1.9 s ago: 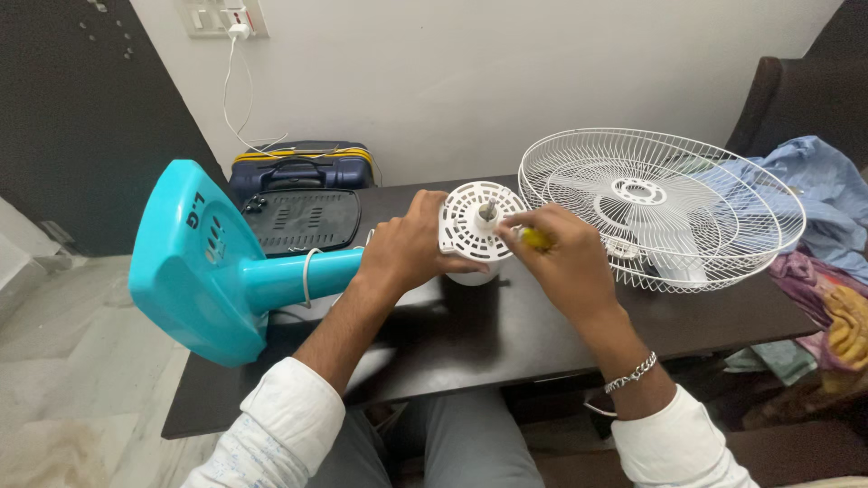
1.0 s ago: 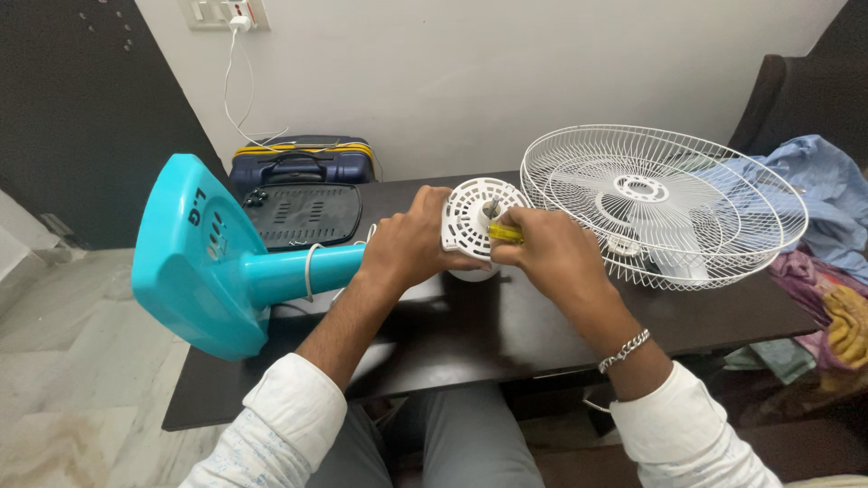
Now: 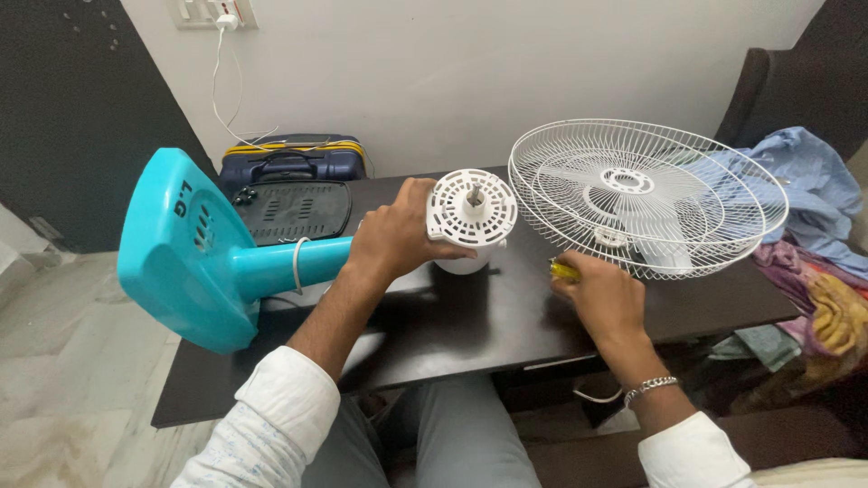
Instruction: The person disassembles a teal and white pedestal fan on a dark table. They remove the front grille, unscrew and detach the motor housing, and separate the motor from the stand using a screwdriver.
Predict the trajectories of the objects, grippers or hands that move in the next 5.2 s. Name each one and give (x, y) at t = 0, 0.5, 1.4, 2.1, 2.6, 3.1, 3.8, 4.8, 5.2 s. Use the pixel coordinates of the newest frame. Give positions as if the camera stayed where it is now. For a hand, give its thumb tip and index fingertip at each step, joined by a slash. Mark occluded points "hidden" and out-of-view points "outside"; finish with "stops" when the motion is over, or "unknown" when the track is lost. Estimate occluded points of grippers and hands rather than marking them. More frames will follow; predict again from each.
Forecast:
teal fan stand with white motor: (294, 264) (294, 265) (295, 264) (294, 266) (293, 267) (290, 268) (291, 269) (280, 274) (271, 273)
yellow-handled screwdriver: (563, 271) (560, 270) (514, 235) (517, 240) (512, 252) (512, 256) (513, 253) (510, 259) (510, 261)
left hand: (475, 259)/(434, 191) (475, 258)/(436, 191) (471, 256)/(431, 178) (464, 261)/(431, 191) (454, 262)/(438, 191) (441, 251)/(435, 188) (445, 264)/(438, 201) (434, 254)/(437, 169) (435, 260)/(428, 167)
right hand: (553, 282)/(561, 259) (557, 278)/(562, 261) (462, 260)/(503, 175) (466, 254)/(505, 191) (461, 267)/(518, 195) (460, 267)/(517, 194) (468, 259)/(499, 210) (463, 271)/(513, 195) (461, 270)/(515, 196)

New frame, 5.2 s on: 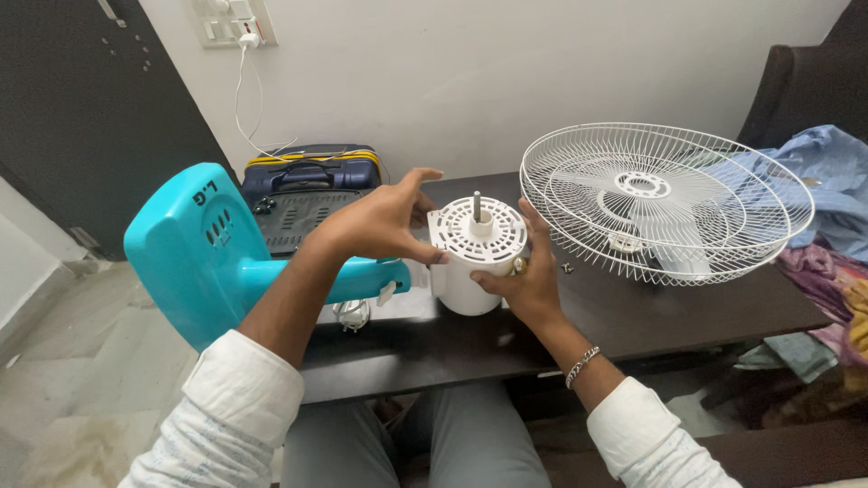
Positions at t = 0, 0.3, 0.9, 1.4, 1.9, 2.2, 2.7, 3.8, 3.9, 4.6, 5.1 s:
teal fan stand with white motor: (285, 278) (326, 281) (274, 280) (271, 279) (271, 269) (288, 267) (283, 282) (262, 279) (262, 279) (262, 281) (266, 290)
white perforated motor cover: (480, 229) (477, 233) (477, 240) (475, 245) (476, 245) (481, 234) (479, 229) (478, 230) (479, 232) (477, 233) (483, 254)
yellow-handled screwdriver: (519, 266) (517, 267) (515, 279) (512, 285) (515, 281) (520, 268) (513, 268) (506, 278) (508, 278) (512, 271) (515, 295)
left hand: (443, 264)/(436, 174) (437, 267)/(436, 205) (477, 248)/(426, 232) (469, 263)/(421, 238) (471, 263)/(422, 236) (451, 307)/(464, 177) (468, 281)/(475, 161) (455, 278)/(491, 187) (453, 282)/(490, 195) (456, 285)/(484, 182) (485, 282)/(497, 200)
right hand: (471, 275)/(523, 200) (468, 283)/(512, 205) (460, 280)/(517, 209) (466, 289)/(517, 215) (466, 286)/(516, 214) (466, 277)/(537, 202) (460, 284)/(494, 216) (454, 291)/(507, 209) (453, 289)/(506, 209) (464, 285)/(527, 196) (466, 303)/(530, 214)

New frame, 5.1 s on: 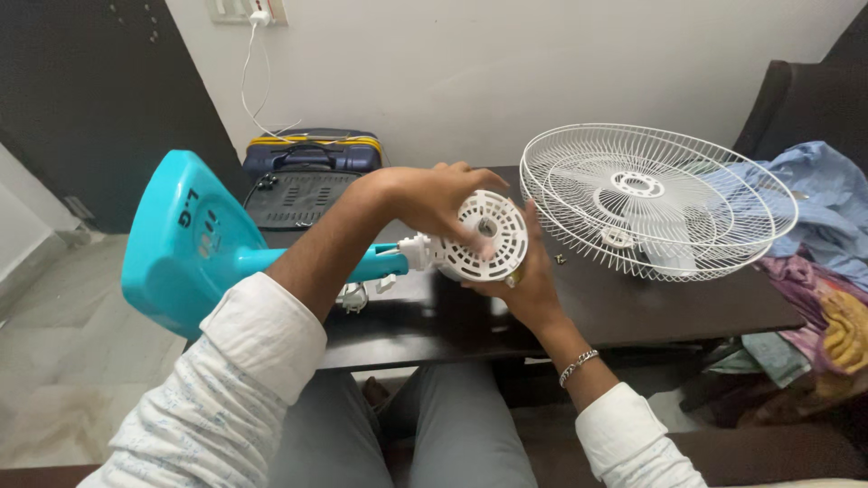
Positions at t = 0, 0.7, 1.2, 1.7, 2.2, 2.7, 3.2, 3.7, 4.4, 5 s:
teal fan stand with white motor: (271, 259) (294, 273) (310, 274) (304, 270) (310, 243) (309, 246) stops
white perforated motor cover: (484, 237) (480, 265) (479, 286) (480, 285) (476, 293) (473, 296) (478, 301) stops
yellow-handled screwdriver: (513, 279) (505, 299) (509, 299) (505, 297) (523, 290) (531, 281) (549, 296) (566, 278) (533, 315) (516, 314)
left hand: (485, 264)/(501, 185) (493, 248)/(479, 230) (504, 258)/(498, 233) (410, 279)/(400, 252) (408, 268)/(411, 238) (406, 273)/(413, 239) (480, 299)/(472, 261) (481, 286)/(485, 263) (491, 292)/(491, 262) (488, 286)/(489, 264)
right hand: (464, 285)/(533, 200) (474, 307)/(523, 223) (476, 306)/(502, 236) (488, 304)/(496, 240) (496, 326)/(502, 269) (497, 283)/(501, 269) (519, 302)/(507, 265) (616, 288)/(578, 304) (576, 381)/(563, 380) (539, 361)/(545, 370)

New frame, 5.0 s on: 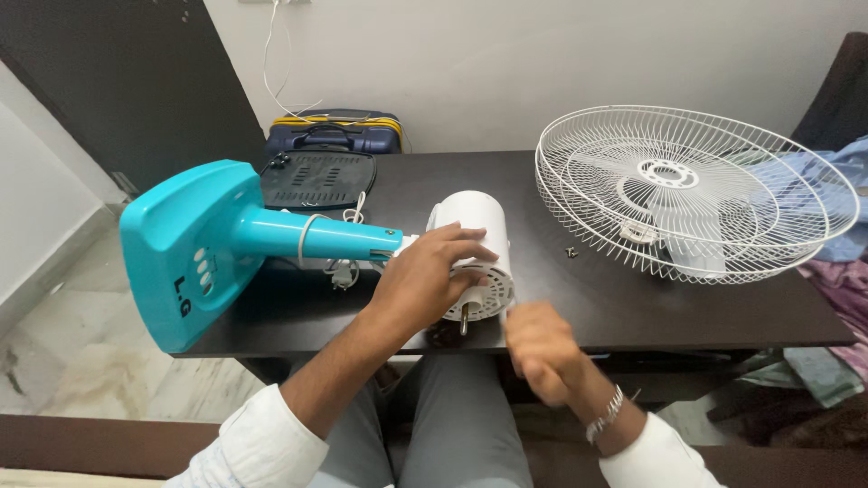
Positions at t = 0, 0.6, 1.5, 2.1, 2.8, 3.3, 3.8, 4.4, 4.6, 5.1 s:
teal fan stand with white motor: (302, 237) (298, 240) (303, 241) (293, 247) (297, 246) (295, 254) (300, 247) (304, 243) (307, 240) (316, 239)
white perforated motor cover: (479, 291) (478, 286) (484, 296) (486, 312) (491, 324) (484, 345) (467, 334) (462, 330) (464, 331) (486, 355)
yellow-handled screwdriver: (510, 312) (503, 300) (536, 285) hidden hidden hidden (532, 316) (522, 337) (529, 333) (571, 352)
left hand: (486, 281)/(489, 259) (479, 271)/(486, 254) (477, 310)/(470, 249) (489, 311)/(464, 268) (502, 305)/(486, 269) (498, 340)/(485, 302) (477, 329)/(478, 296) (430, 282)/(417, 219) (402, 310)/(406, 236) (413, 268)/(401, 237)
right hand: (527, 363)/(538, 372) (498, 352)/(522, 352) (509, 325)/(496, 239) (499, 318)/(474, 254) (496, 312)/(481, 262) (500, 311)/(469, 244) (487, 345)/(489, 292) (479, 347)/(506, 304) (487, 354)/(502, 309) (523, 369)/(523, 334)

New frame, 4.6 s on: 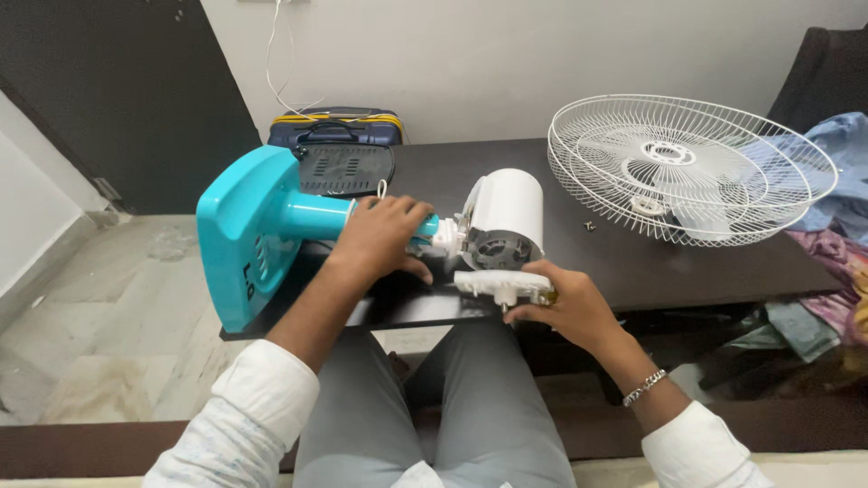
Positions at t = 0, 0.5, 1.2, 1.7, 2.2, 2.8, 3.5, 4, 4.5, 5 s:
white perforated motor cover: (503, 285) (521, 306) (762, 203) (696, 137) (687, 150) stops
yellow-handled screwdriver: (548, 296) (587, 310) (840, 236) hidden hidden hidden (591, 270) (552, 225) (560, 256) (559, 259)
left hand: (428, 281)/(429, 210) (434, 243)/(420, 214) (461, 258)/(495, 190) (461, 255)/(501, 190) (454, 247)/(482, 179) (426, 221)/(423, 212) (421, 240)/(420, 214) (430, 249)/(419, 214) (428, 227)/(420, 210) (431, 220)/(417, 198)
right hand: (510, 317)/(521, 276) (544, 329)/(540, 298) (790, 228)/(815, 196) (688, 170)/(673, 147) (689, 198)/(679, 174) (643, 191)/(658, 176) (563, 270)/(567, 256) (519, 224)/(538, 187) (518, 211)/(545, 183) (543, 188)/(546, 184)

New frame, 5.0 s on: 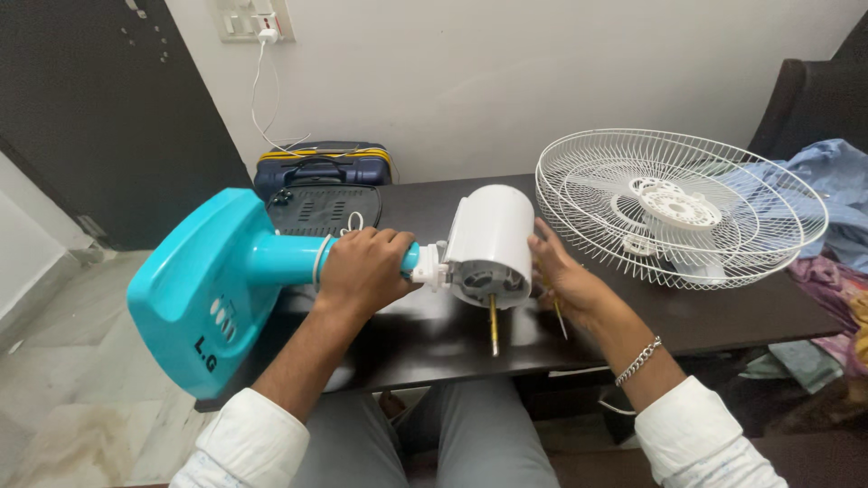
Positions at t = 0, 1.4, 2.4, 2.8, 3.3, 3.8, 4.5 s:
teal fan stand with white motor: (315, 260) (313, 255) (332, 226) (385, 183) (395, 194) (393, 197) (401, 212)
yellow-handled screwdriver: (556, 306) (543, 279) (552, 292) (574, 307) (575, 312) (574, 328) (563, 335)
left hand: (419, 271)/(404, 249) (394, 290)/(402, 256) (410, 268)/(420, 249) (435, 239)/(460, 226) (438, 246)/(459, 227) (425, 271)/(468, 223) (520, 339)/(550, 263)
right hand: (535, 234)/(539, 225) (522, 283)/(520, 282) (534, 301)/(522, 298) (550, 314)/(539, 313) (548, 310)/(541, 314) (545, 320)/(541, 325) (548, 333)/(555, 328)

